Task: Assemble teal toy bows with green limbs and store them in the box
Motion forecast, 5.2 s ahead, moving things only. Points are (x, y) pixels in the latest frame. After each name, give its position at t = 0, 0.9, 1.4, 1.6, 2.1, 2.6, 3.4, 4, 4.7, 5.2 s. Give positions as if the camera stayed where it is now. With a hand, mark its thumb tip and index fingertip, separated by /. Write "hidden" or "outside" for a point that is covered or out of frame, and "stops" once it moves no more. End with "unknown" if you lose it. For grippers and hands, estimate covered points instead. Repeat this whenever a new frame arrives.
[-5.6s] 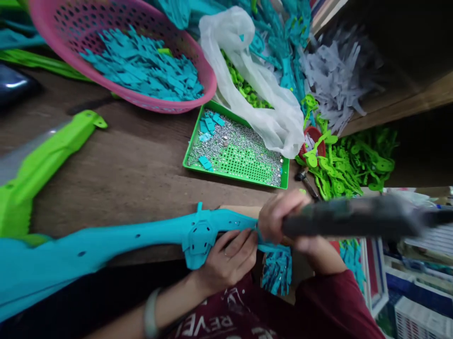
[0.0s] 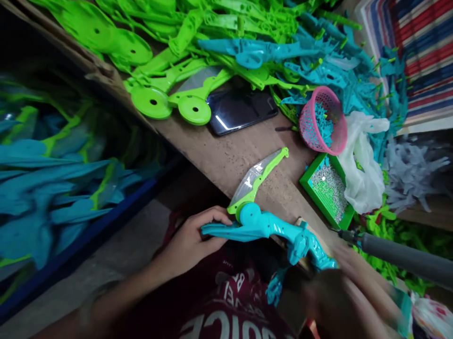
teal toy bow with green limbs: (299, 241) (294, 233) (294, 232) (295, 233) (292, 233) (291, 234) (297, 236) (300, 236) stops
left hand: (225, 234)/(229, 232) (229, 243)/(235, 242) (239, 248)/(239, 250) (239, 247)/(243, 249) (240, 247)/(243, 249) (238, 250)/(240, 249) (244, 248)/(245, 243) (250, 247)/(251, 250) (250, 265)/(253, 258) (245, 246)/(237, 236)
right hand: (281, 240)/(292, 212) (248, 255)/(251, 215) (248, 256)/(252, 214) (247, 254)/(250, 214) (246, 255)/(249, 219) (248, 260)/(252, 222) (249, 255)/(253, 219) (255, 262)/(263, 222) (254, 262)/(257, 223) (251, 258)/(255, 219)

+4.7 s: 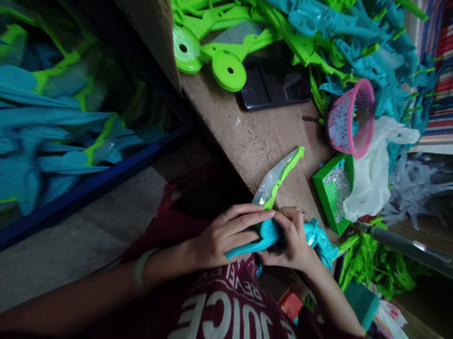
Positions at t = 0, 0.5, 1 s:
left hand: (257, 249)/(259, 243) (251, 231)/(243, 219) (253, 238)/(250, 227)

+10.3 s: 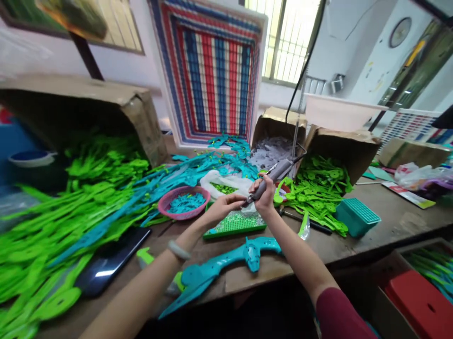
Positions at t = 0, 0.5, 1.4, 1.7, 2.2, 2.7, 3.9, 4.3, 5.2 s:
teal toy bow with green limbs: (251, 252) (251, 252) (251, 252) (251, 252) (251, 252) (244, 263) (234, 272) (257, 263) (257, 257)
gray electric screwdriver: (270, 180) (271, 178) (272, 179) (272, 180) (269, 182) (259, 182) stops
small hammer with black handle: (304, 220) (304, 220) (304, 220) (304, 220) (304, 220) (304, 220) hidden (349, 236) (319, 258)
left hand: (245, 202)/(247, 201) (242, 201)/(247, 200) (244, 201)/(243, 202) (244, 200)/(244, 201) (252, 226)/(249, 220) (250, 280)/(250, 254) (253, 272)/(256, 260) (266, 263)/(265, 257) (265, 259)/(265, 251)
right hand: (266, 174)/(262, 175) (266, 173)/(263, 175) (270, 171)/(265, 177) (267, 173)/(262, 180) (260, 174)/(260, 178) (308, 261)/(298, 246) unknown

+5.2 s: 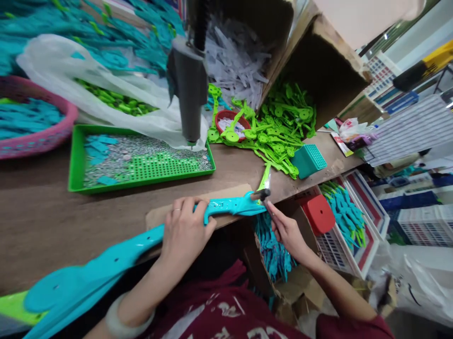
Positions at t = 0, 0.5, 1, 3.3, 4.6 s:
teal toy bow with green limbs: (195, 213) (180, 228) (164, 237) hidden (184, 222)
small hammer with black handle: (269, 207) (242, 214) (19, 299) (3, 215) (3, 215)
left hand: (207, 216)/(208, 206) (224, 236)/(213, 210) (206, 235)/(214, 226) unknown
right hand: (279, 220)/(269, 205) (250, 222)/(236, 202) (68, 286)/outside (221, 116)/(224, 113) (232, 210)/(231, 214)

